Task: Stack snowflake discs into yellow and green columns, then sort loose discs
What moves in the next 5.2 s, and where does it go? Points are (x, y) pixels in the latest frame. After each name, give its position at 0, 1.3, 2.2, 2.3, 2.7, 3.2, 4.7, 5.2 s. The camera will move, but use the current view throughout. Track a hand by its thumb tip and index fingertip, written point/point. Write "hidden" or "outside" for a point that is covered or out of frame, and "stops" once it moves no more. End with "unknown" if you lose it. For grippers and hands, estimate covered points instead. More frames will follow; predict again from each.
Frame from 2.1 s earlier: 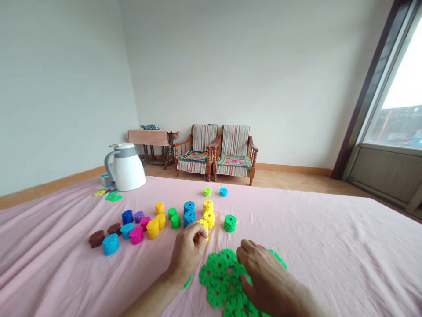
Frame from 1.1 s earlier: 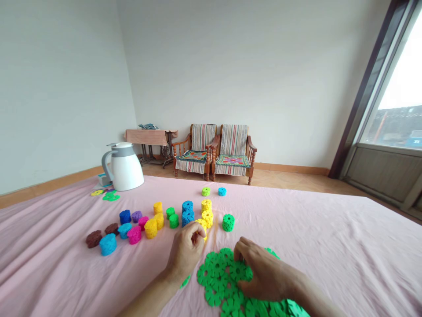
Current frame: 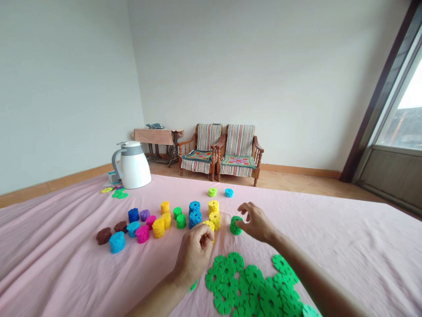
green snowflake disc: (280, 262) (280, 262) (280, 262) (280, 262) (281, 262) (260, 249) (238, 219) (237, 219)
left hand: (208, 238)/(212, 244) (208, 238)/(212, 244) (216, 243)/(223, 248) (220, 245)/(229, 245) (226, 284)/(225, 274) (252, 281)/(249, 273) (234, 247)/(232, 260) (234, 248)/(233, 257)
right hand: (240, 224)/(239, 216) (241, 222)/(238, 216) (275, 245)/(271, 243) (285, 261)/(276, 251) (289, 271)/(280, 258) (264, 251)/(257, 243) (237, 222)/(239, 216) (244, 222)/(245, 220)

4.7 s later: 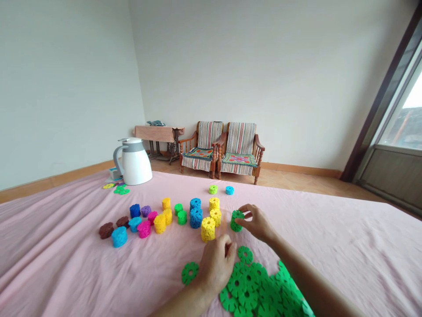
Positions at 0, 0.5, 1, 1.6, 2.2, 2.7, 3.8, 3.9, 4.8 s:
green snowflake disc: (245, 255) (245, 255) (245, 256) (241, 243) (240, 213) stops
left hand: (234, 243)/(232, 255) (234, 244)/(233, 253) (234, 250)/(241, 247) (240, 237)/(236, 244) (239, 242)/(237, 248) (239, 243)/(238, 249) (232, 239)/(233, 208) (232, 238)/(233, 207) (233, 241)/(237, 218)
right hand: (238, 219)/(239, 213) (244, 219)/(245, 217) (254, 264)/(250, 253) (244, 257)/(234, 239) (238, 216)/(240, 210) (236, 219)/(237, 214) (252, 227)/(242, 220) stops

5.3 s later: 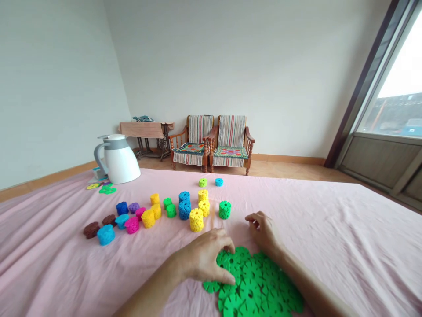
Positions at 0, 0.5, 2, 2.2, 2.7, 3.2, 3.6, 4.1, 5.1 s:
green snowflake disc: hidden (222, 269) (225, 241) stops
green snowflake disc: hidden hidden (223, 260) (222, 262) (219, 270) (218, 252) (218, 254) (214, 259) (224, 234)
left hand: (233, 286)/(233, 258) (227, 294)/(228, 268) (220, 272)/(227, 257) (220, 276)/(225, 258) (218, 284)/(223, 264) (219, 270)/(222, 248) (216, 266)/(218, 251) (212, 271)/(220, 255) (222, 246)/(229, 234)

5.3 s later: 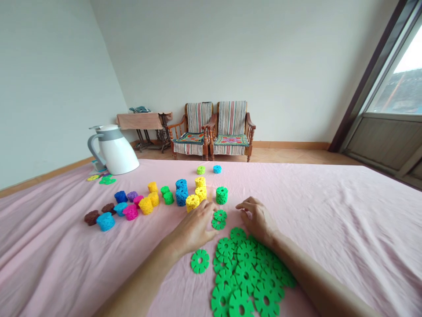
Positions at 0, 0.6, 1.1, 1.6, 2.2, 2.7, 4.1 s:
green snowflake disc: (226, 247) (226, 247) (226, 247) (226, 247) (223, 248) (221, 237) hidden
left hand: (216, 230)/(222, 214) (214, 230)/(220, 212) (216, 230)/(223, 206) (217, 230)/(224, 204) (225, 268)/(229, 245) (223, 251)/(225, 232) (230, 238)/(247, 238)
right hand: (244, 212)/(235, 209) (233, 224)/(218, 210) (234, 223)/(220, 209) (239, 220)/(224, 208) (257, 204)/(249, 200) (255, 205)/(248, 202) (254, 205)/(247, 203)

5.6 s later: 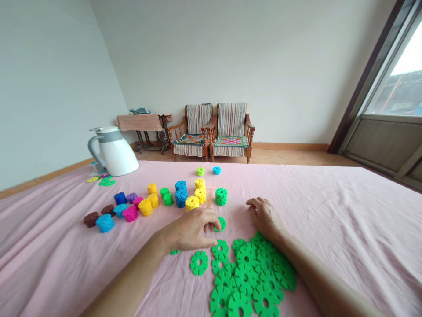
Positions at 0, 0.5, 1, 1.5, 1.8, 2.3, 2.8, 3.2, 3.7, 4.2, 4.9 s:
green snowflake disc: (220, 249) (219, 257) (215, 220) (218, 222) (217, 222) (218, 222) (218, 222) hidden hidden hidden hidden
green snowflake disc: (199, 262) (199, 262) (199, 262) (199, 262) (199, 262) (198, 265) (212, 231) (216, 215) (218, 220) stops
left hand: (215, 243)/(222, 234) (215, 272)/(221, 251) (213, 228)/(217, 216) (216, 231)/(221, 222) (215, 229)/(221, 219) (192, 278)/(200, 265) (208, 245)/(213, 230) (215, 223)/(218, 212) (219, 225)/(221, 219) (218, 228)/(220, 220) (220, 233)/(224, 207)

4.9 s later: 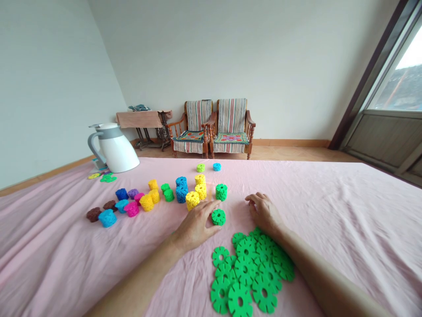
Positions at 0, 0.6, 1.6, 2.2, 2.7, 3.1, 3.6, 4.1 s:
green snowflake disc: hidden hidden (254, 238) (225, 212) stops
left hand: (220, 228)/(224, 202) (221, 223)/(227, 204) (224, 224)/(226, 208) (222, 221)/(224, 214) (223, 221)/(222, 217) (225, 223)/(221, 220) (225, 223)/(221, 219) (225, 223)/(224, 211)
right hand: (253, 204)/(245, 201) (252, 203)/(245, 201) (254, 257)/(251, 246) (230, 207)/(233, 208) (239, 213)/(233, 213) (239, 215)/(234, 219) (238, 216)/(236, 218) (238, 237)/(238, 230)

